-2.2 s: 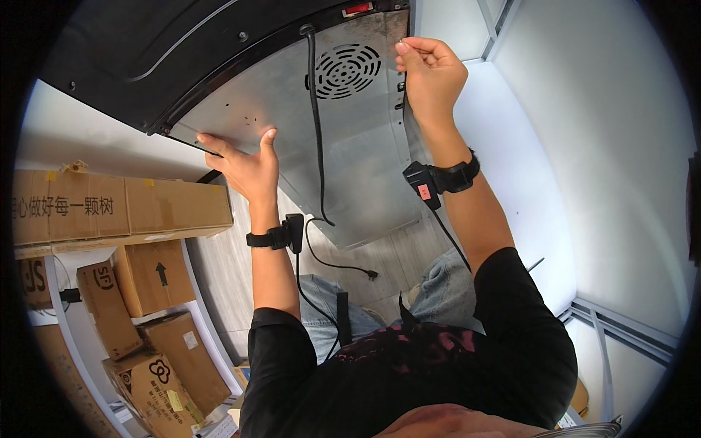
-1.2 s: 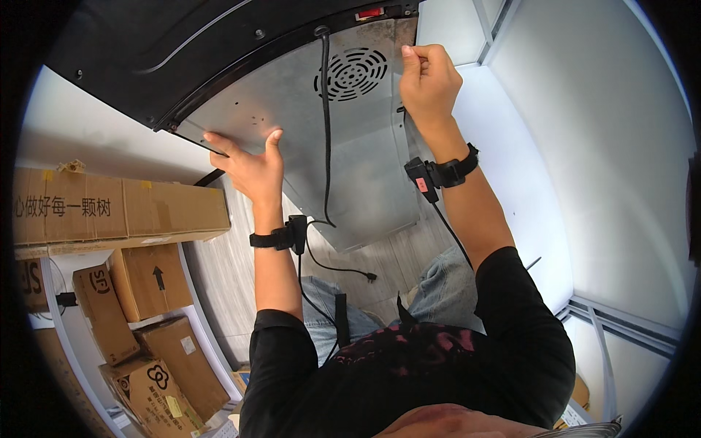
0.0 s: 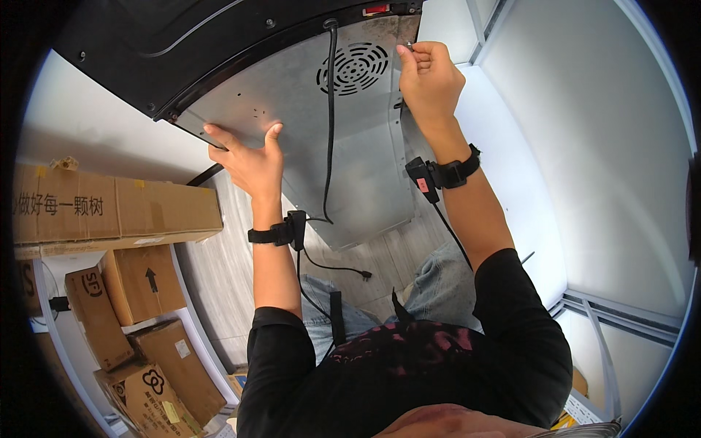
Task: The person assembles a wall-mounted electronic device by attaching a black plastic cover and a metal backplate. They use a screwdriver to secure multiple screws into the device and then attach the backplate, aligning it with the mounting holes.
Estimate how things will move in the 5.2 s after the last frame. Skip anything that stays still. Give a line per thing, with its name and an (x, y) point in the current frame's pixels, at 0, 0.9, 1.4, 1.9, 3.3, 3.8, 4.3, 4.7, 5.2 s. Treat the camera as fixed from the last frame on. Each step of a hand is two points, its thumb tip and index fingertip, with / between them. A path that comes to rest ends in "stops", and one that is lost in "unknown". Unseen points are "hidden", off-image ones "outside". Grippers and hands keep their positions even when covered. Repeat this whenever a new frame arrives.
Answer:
right hand: (405, 47)/(415, 49) (409, 49)/(413, 48) (407, 55)/(413, 50) (404, 51)/(410, 48) (403, 50)/(409, 46) (422, 54)/(430, 50) (403, 48)/(409, 40) (394, 43)/(404, 43) (397, 43)/(404, 44)

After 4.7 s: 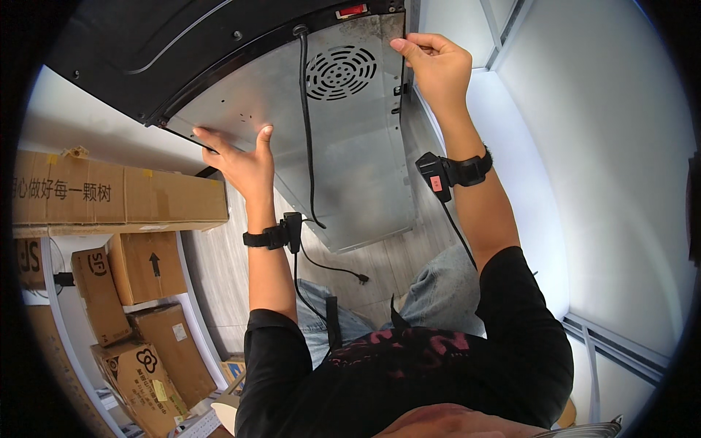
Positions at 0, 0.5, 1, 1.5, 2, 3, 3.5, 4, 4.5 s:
small metal screw: hidden hidden hidden hidden hidden (408, 58) (401, 55) (396, 42) (397, 41)
right hand: (394, 43)/(405, 43) (396, 43)/(405, 44) (404, 39)/(409, 42) (408, 38)/(414, 39) (410, 35)/(415, 37) (409, 60)/(411, 54) (400, 56)/(402, 49) (397, 47)/(400, 44) (393, 44)/(398, 45)

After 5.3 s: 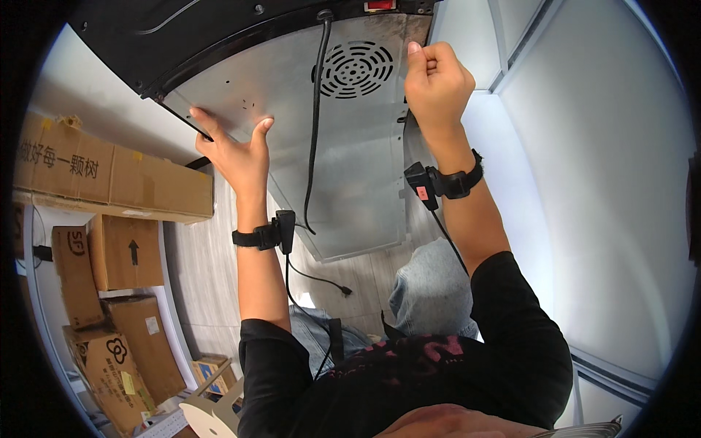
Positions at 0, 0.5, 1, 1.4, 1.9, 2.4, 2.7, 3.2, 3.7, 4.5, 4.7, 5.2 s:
grey-handled screwdriver: hidden hidden hidden hidden hidden hidden hidden hidden (508, 303) (553, 249) (558, 197) (456, 160)
left hand: (272, 118)/(190, 111) (273, 118)/(190, 110) (272, 117)/(190, 110) (270, 118)/(190, 111) (271, 117)/(190, 111) (272, 118)/(193, 110) (274, 120)/(193, 113) (374, 192)/(375, 178) (494, 281)/(494, 277) (473, 244)/(474, 240) (476, 198)/(479, 195) (424, 71)/(441, 74)
right hand: (413, 46)/(424, 64) (413, 43)/(424, 69) (415, 53)/(424, 59) (410, 49)/(421, 63) (404, 54)/(423, 66) (405, 73)/(417, 73) (407, 75)/(416, 77) (543, 138)/(542, 142) (521, 291)/(523, 299) (550, 250)/(543, 253) (553, 208)/(553, 203) (453, 193)/(475, 175)

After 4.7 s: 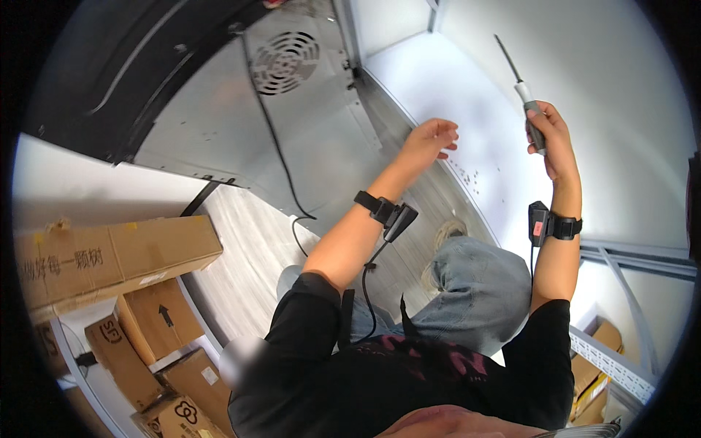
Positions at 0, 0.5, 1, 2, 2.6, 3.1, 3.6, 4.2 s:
grey-handled screwdriver: (527, 99) (406, 98) (399, 90) (395, 93) (393, 91) (394, 88) (400, 91) (402, 92)
left hand: (452, 130)/(454, 127) (349, 34)/(368, 30) (346, 30)/(361, 24) (343, 30)/(358, 25) (353, 34)/(371, 44) (362, 42)/(383, 54) (387, 55)/(397, 52) (381, 58)/(392, 53)
right hand: (529, 112)/(528, 108) (422, 131)/(436, 107) (410, 131)/(427, 107) (415, 141)/(430, 103) (411, 131)/(443, 109) (418, 121)/(448, 113) (424, 116)/(445, 123) (422, 120)/(447, 116)

